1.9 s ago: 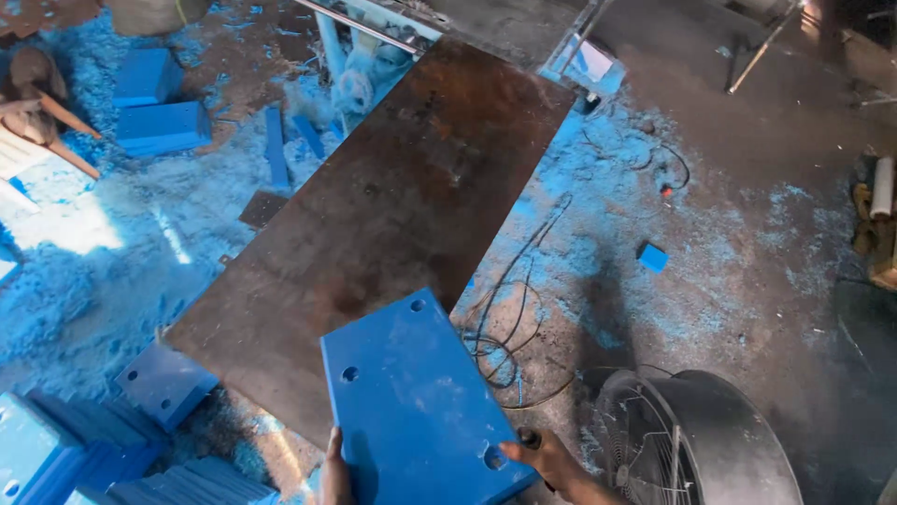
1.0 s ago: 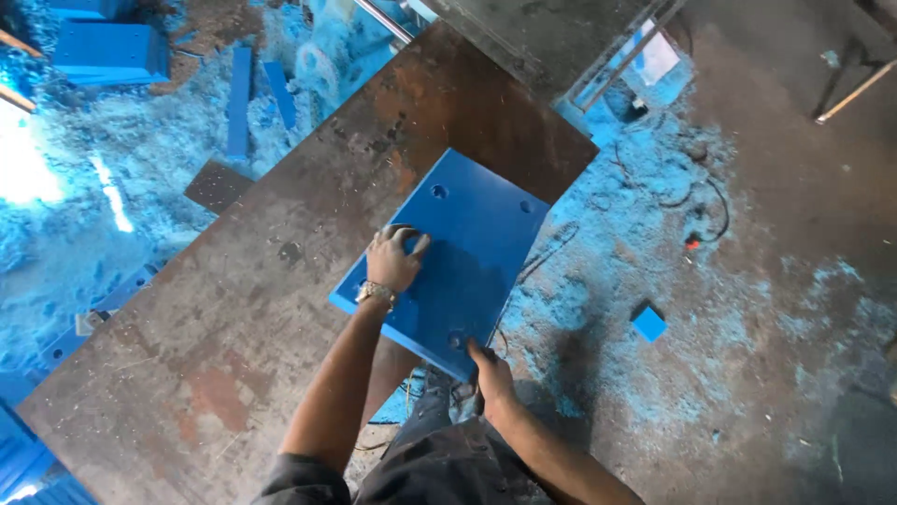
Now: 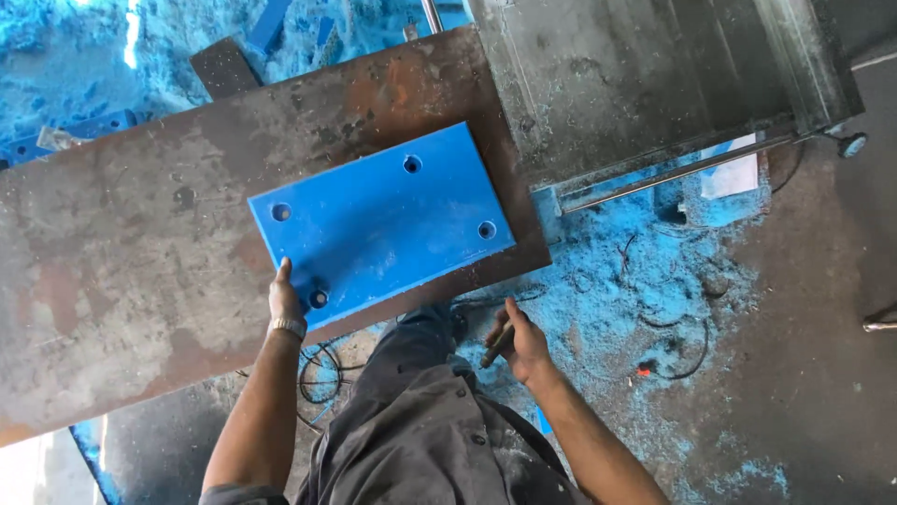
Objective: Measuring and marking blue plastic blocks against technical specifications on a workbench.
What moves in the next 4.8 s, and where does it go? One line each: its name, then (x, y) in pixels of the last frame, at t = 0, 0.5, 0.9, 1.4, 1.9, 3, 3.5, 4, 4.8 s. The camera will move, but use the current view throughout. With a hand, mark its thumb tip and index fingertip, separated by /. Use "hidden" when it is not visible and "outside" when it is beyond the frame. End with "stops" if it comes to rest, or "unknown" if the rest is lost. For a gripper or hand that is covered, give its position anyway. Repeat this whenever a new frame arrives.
blue plastic plate with four holes: (381, 224) (399, 176) (402, 180) (411, 180) (450, 139) (445, 127) (443, 132) (445, 124) (434, 122)
hand deburring tool: (498, 345) (515, 247) (522, 230) (528, 234) (539, 226) (549, 203) (547, 204) (562, 187) (517, 111)
left hand: (284, 262)/(301, 267) (311, 195)/(299, 201) (336, 203)/(292, 200) (344, 200)/(300, 195) (374, 130)/(334, 119) (506, 108)/(499, 87) (491, 108)/(492, 102) (515, 179)/(504, 196) (437, 141)/(419, 118)
right hand: (511, 304)/(499, 319) (494, 252)/(515, 242) (501, 240)/(527, 214) (510, 245)/(530, 232) (523, 235)/(540, 230) (532, 213)/(541, 214) (531, 216)/(541, 216) (550, 192)/(553, 195) (523, 119)/(520, 116)

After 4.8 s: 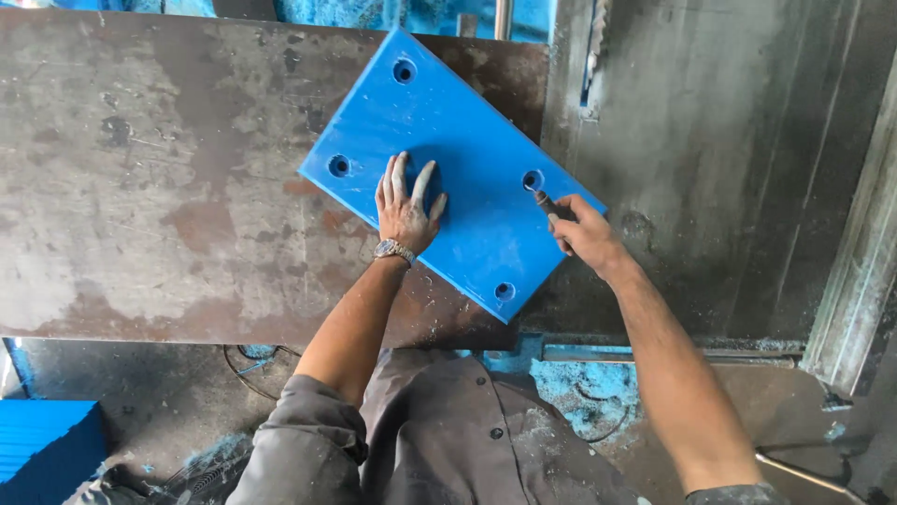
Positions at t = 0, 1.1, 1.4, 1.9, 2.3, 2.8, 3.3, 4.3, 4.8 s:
blue plastic plate with four holes: (448, 175) (423, 164) (421, 166) (420, 165) (419, 178) (404, 176) (429, 172) (422, 172) (402, 170)
hand deburring tool: (549, 206) (405, 48) (426, 70) (414, 53) (343, 147) (333, 149) hidden hidden (378, 134)
left hand: (443, 199)/(433, 164) (412, 165)/(397, 126) (412, 165)/(396, 125) (411, 165)/(395, 126) (418, 197)/(404, 160) (412, 260)/(404, 173) (427, 262)/(421, 192) (423, 262)/(416, 187) (411, 261)/(405, 168)
right hand: (552, 223)/(551, 211) (406, 54)/(418, 38) (422, 81)/(444, 76) (410, 53)/(440, 41) (339, 146)/(352, 136) (331, 154)/(345, 148) (324, 165)/(332, 160) (321, 160)/(329, 156) (371, 146)/(388, 146)

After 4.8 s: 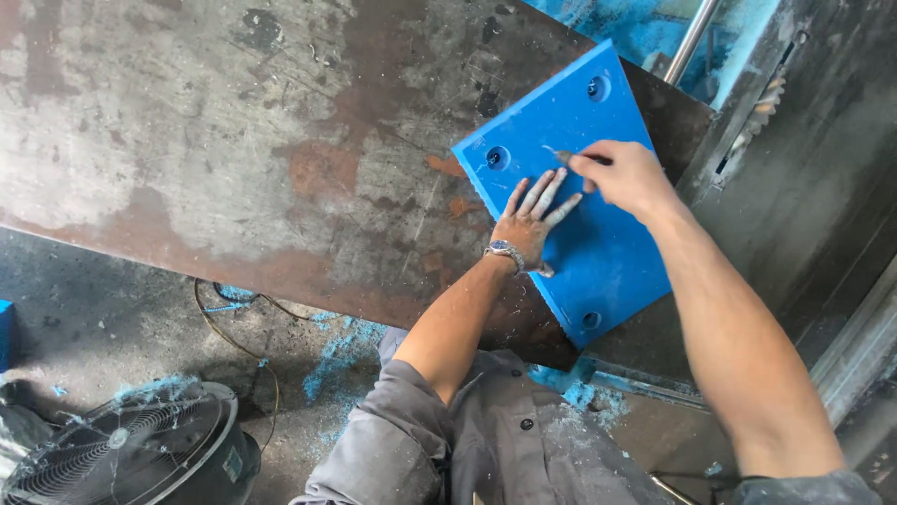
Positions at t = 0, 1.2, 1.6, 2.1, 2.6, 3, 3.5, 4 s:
blue plastic plate with four holes: (575, 196) (592, 187) stops
hand deburring tool: (582, 159) (687, 219) (690, 231) (679, 266) (669, 302) (677, 241) (690, 225) (676, 230)
left hand: (547, 285)/(582, 197) (560, 323)/(622, 253) stops
right hand: (575, 169)/(580, 171) (687, 229)/(690, 219) (690, 242)/(693, 237) (667, 223)/(680, 223) (665, 302)/(669, 297) (672, 248)/(682, 246) (682, 229)/(689, 232) (675, 235)/(685, 234)

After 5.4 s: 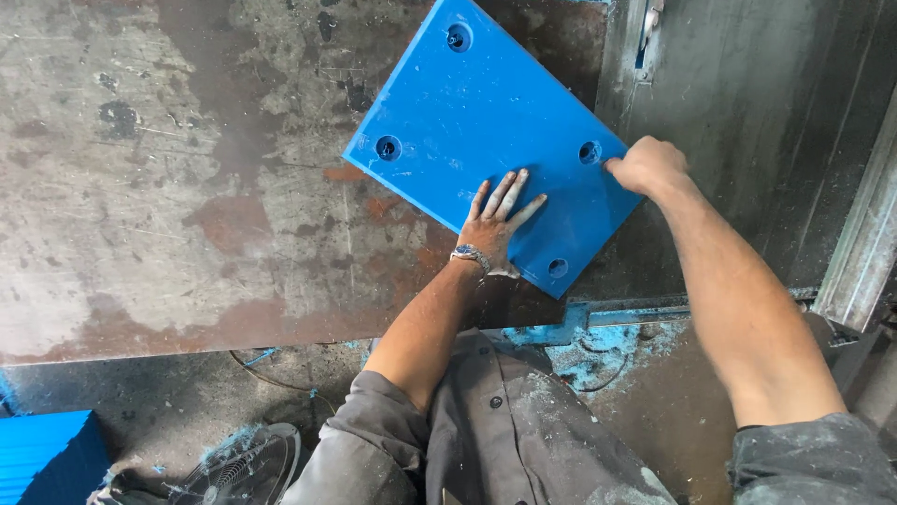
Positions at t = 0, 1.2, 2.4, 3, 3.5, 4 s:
hand deburring tool: (607, 166) (564, 263) (590, 302) (634, 284) (718, 230) (718, 230)
left hand: (514, 288)/(545, 198) (516, 291)/(550, 201) (516, 291)/(550, 201) (556, 373)/(564, 356) (501, 263)/(484, 259) (511, 269)/(488, 259)
right hand: (605, 168)/(622, 183) (570, 268)/(581, 266) (593, 286)/(582, 297) (635, 281)/(630, 282) (707, 244)/(723, 226) outside

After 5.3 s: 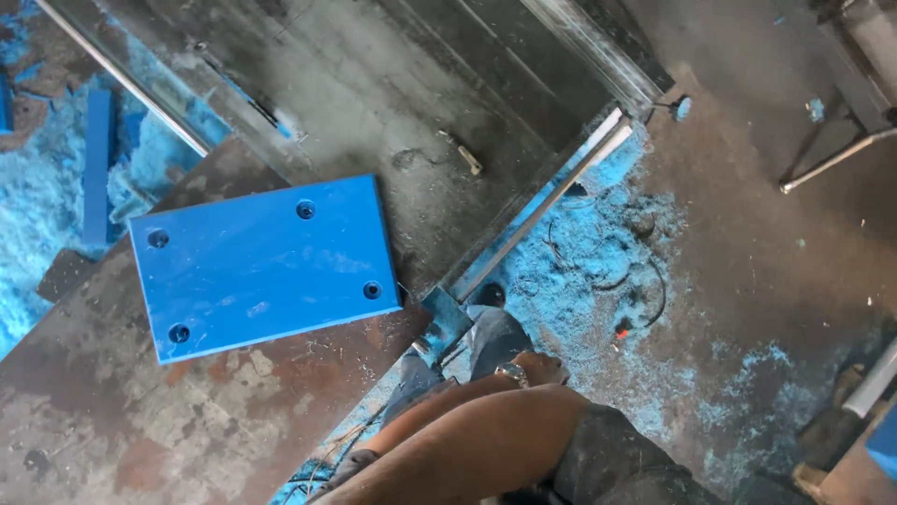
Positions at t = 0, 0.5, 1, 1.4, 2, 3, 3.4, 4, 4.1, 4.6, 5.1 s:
steel ruler: hidden hidden hidden hidden hidden (635, 31) (628, 44) (624, 98) (629, 74) (718, 6) outside
blue clipboard with technical drawings: hidden (592, 132) (592, 132) (592, 132) (592, 132) (592, 132) (592, 132) (604, 113) (621, 90) (722, 9) (801, 67)
left hand: (561, 385)/(559, 377) (648, 390)/(639, 381) (725, 321)/(706, 315) (704, 28)/(692, 17) (669, 8)/outside (634, 78)/(630, 75) (655, 35)/(633, 29) (660, 8)/(645, 2) (662, 0)/outside outside (754, 106)/(727, 97)

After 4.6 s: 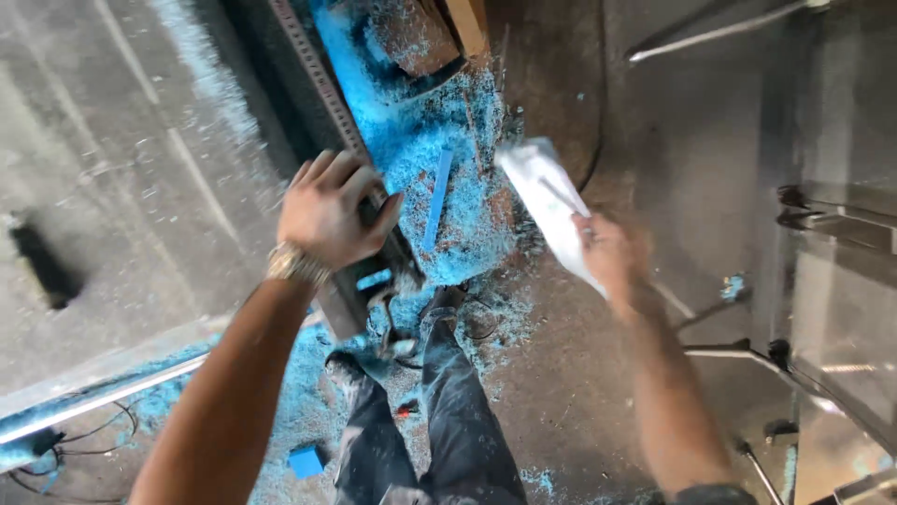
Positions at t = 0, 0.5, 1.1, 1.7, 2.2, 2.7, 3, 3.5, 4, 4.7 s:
steel ruler: (563, 199) outside outside outside outside outside outside outside outside hidden
blue clipboard with technical drawings: (554, 213) outside outside outside outside outside outside outside outside hidden
left hand: (399, 195)/(374, 189) outside/(225, 504) outside outside outside outside outside outside outside unknown
right hand: (577, 220)/(584, 217) outside outside outside outside outside outside outside outside outside

